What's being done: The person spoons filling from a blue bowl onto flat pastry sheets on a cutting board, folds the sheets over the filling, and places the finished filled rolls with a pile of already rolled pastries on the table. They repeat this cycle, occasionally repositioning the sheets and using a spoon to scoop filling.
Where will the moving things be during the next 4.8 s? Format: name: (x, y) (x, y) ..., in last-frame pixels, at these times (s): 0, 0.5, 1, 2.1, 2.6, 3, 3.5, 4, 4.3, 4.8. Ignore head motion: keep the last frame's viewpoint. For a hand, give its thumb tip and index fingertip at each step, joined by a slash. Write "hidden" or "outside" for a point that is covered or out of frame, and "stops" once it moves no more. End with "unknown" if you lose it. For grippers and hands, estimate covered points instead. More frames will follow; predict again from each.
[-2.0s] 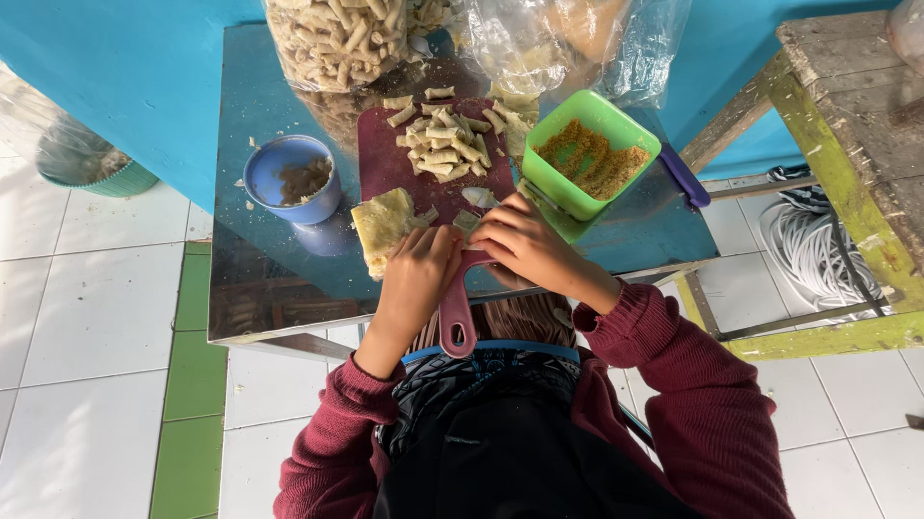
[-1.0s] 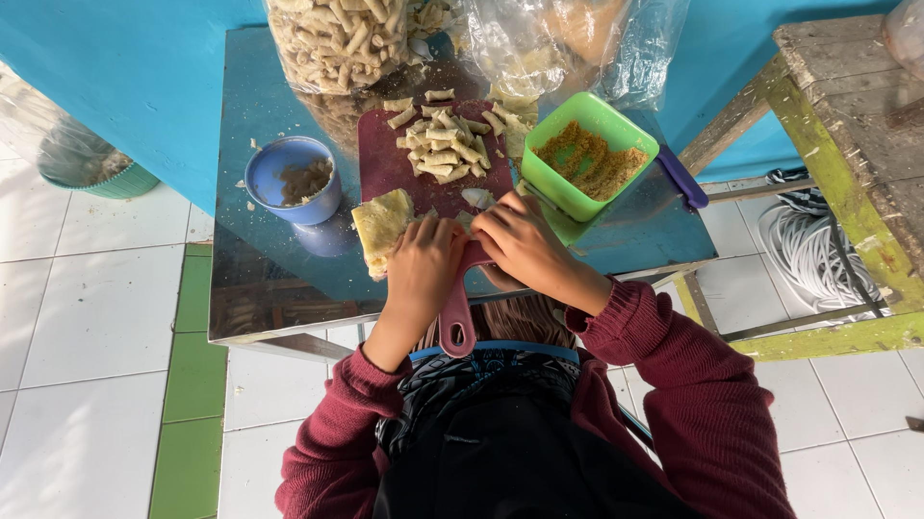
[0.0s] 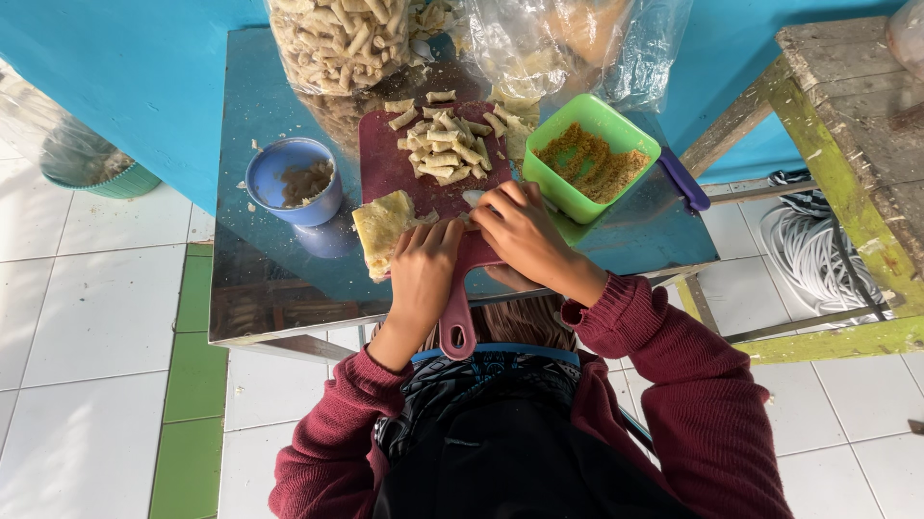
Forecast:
pastry sheet folded into a roll: hidden hidden hidden hidden (435, 218) (470, 231) (478, 187) (474, 217) (466, 214) (478, 238)
left hand: (453, 240)/(455, 230) (454, 230)/(451, 221) (409, 224)/(419, 198) (400, 219)/(395, 210) (426, 221)/(416, 189) (456, 212)/(452, 182) (431, 244)/(400, 194) (451, 226)/(441, 194) (446, 222)/(439, 187) (454, 246)/(453, 224)
right hand: (484, 231)/(480, 219) (476, 235)/(472, 223) (475, 238)/(463, 212) (444, 207)/(430, 181) (450, 220)/(447, 213) (485, 218)/(481, 214) (498, 176)/(494, 178) (491, 200)/(484, 201) (487, 211)/(485, 208) (513, 209)/(509, 197)

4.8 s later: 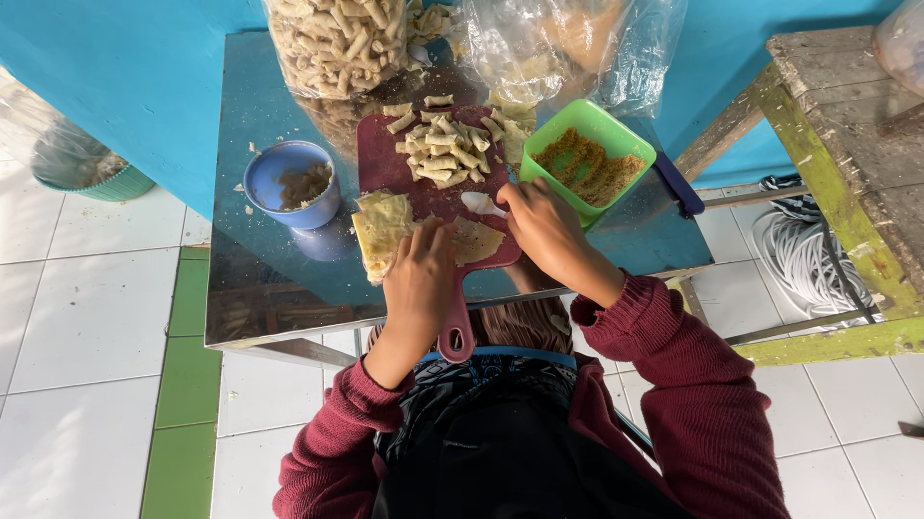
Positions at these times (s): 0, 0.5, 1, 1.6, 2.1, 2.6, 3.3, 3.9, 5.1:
white plastic spoon: (489, 206) (469, 216) (465, 226) (471, 206) (467, 226) (483, 194) (479, 202) stops
left hand: (451, 249)/(450, 227) (454, 274)/(463, 240) (455, 273)/(462, 240) (454, 271)/(464, 241) (457, 268)/(464, 238) (454, 268)/(461, 241) (454, 267)/(458, 242) (453, 267)/(459, 241) (459, 260)/(428, 246)
right hand: (510, 212)/(505, 201) (504, 231)/(483, 210) (485, 265)/(472, 220) (498, 220)/(474, 199) (505, 233)/(474, 223) (522, 206)/(493, 189) (574, 154)/(587, 158) (559, 174)/(557, 168) (466, 251)/(462, 241)

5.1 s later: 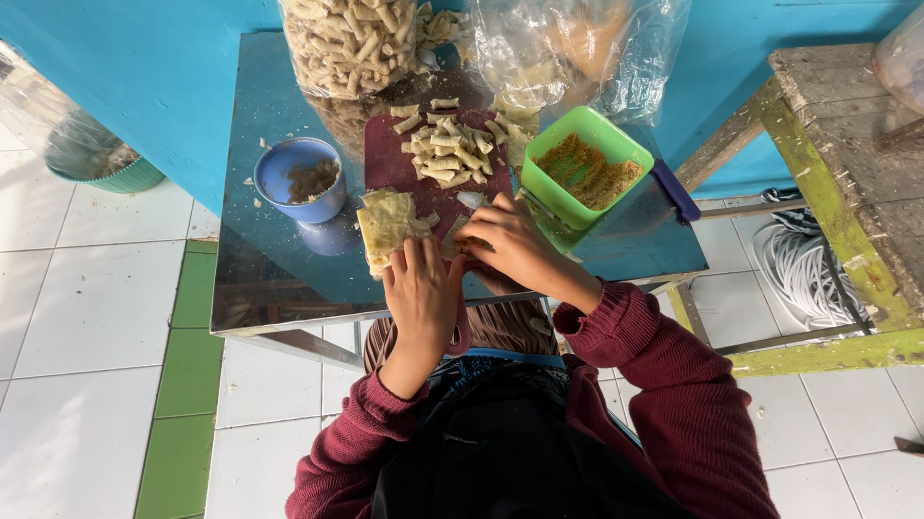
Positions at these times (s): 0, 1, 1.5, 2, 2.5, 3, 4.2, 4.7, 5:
left hand: (460, 261)/(430, 245) (459, 254)/(441, 243) (463, 250)/(444, 235) (458, 246)/(452, 243) (463, 252)/(460, 243) (464, 265)/(456, 254) (462, 239)/(455, 234) (460, 242)/(455, 243) (463, 242)/(457, 233)
right hand: (468, 252)/(464, 242) (485, 240)/(484, 235) (477, 243)/(483, 237) (496, 238)/(503, 226) (477, 240)/(474, 232) (490, 254)/(476, 248) (474, 240)/(472, 235) (478, 250)/(479, 242) (475, 245)/(474, 231)

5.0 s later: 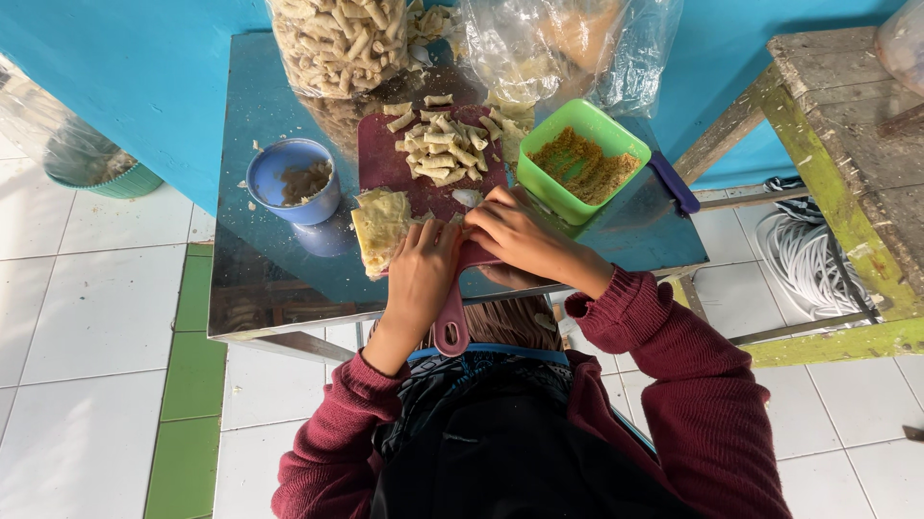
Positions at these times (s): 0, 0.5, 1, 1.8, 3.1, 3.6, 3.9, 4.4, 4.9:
pastry sheet folded into a roll: (462, 228) (461, 226) (461, 221) (454, 210) (445, 140) hidden hidden hidden hidden
left hand: (461, 239)/(455, 230) (450, 232)/(452, 226) (447, 233)/(449, 223) (439, 231)/(442, 199) (375, 215)/(366, 200) (374, 214)/(363, 205) (390, 208)/(383, 192) (401, 123)/(405, 98) (406, 150)/(409, 135)
right hand: (473, 243)/(472, 228) (474, 239)/(473, 223) (474, 234)/(473, 221) (472, 221)/(465, 209) (452, 146)/(456, 138) (396, 155)/(397, 149) (456, 115)/(443, 110) (478, 103)/(455, 101) (454, 131)/(446, 127)

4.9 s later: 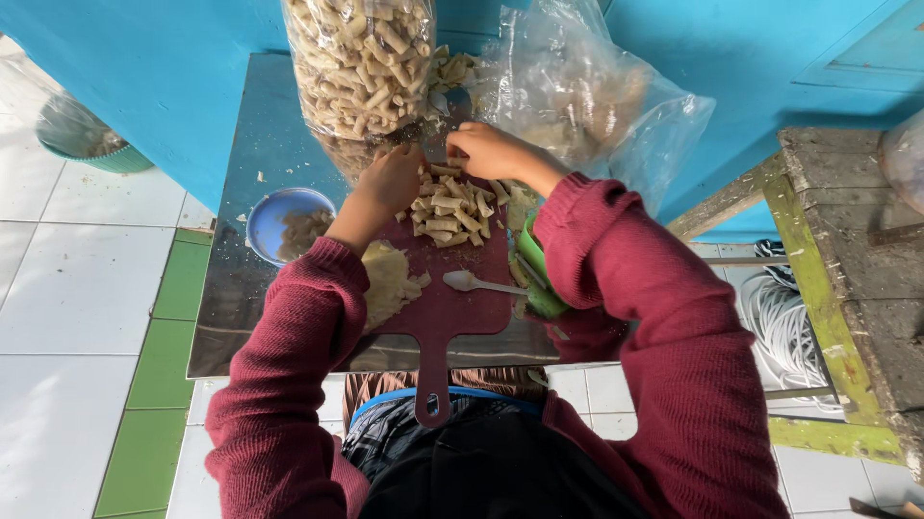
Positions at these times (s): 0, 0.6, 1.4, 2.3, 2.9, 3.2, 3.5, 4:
pile of rolled pastries: (450, 206) (452, 210) (452, 211) (451, 210) (449, 204) (447, 197) (452, 193) (457, 132)
left hand: (412, 176)/(417, 159) (446, 173)/(434, 163) (443, 179)/(443, 166) (436, 258)/(417, 165) (438, 244)/(421, 165) (441, 236)/(420, 173) (449, 229)/(425, 164) (450, 178)/(421, 100)
right hand: (462, 163)/(455, 157) (510, 175)/(494, 160) (489, 199)/(472, 166) (468, 247)/(446, 166) (461, 234)/(446, 168) (458, 227)/(443, 168) (460, 217)/(443, 175) (459, 157)/(438, 109)

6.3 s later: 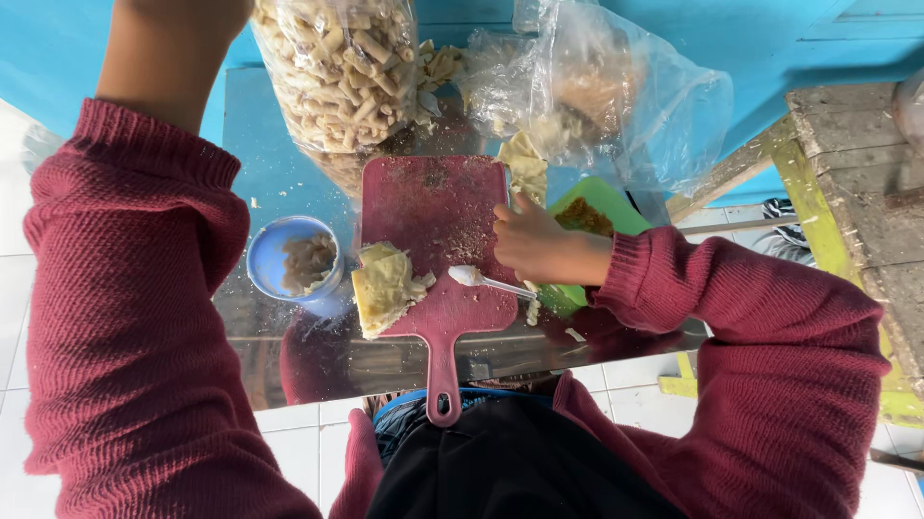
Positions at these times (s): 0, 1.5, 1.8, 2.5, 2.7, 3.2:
white plastic spoon: (484, 281) (484, 281) (484, 281) (479, 255) (480, 251) (444, 200)

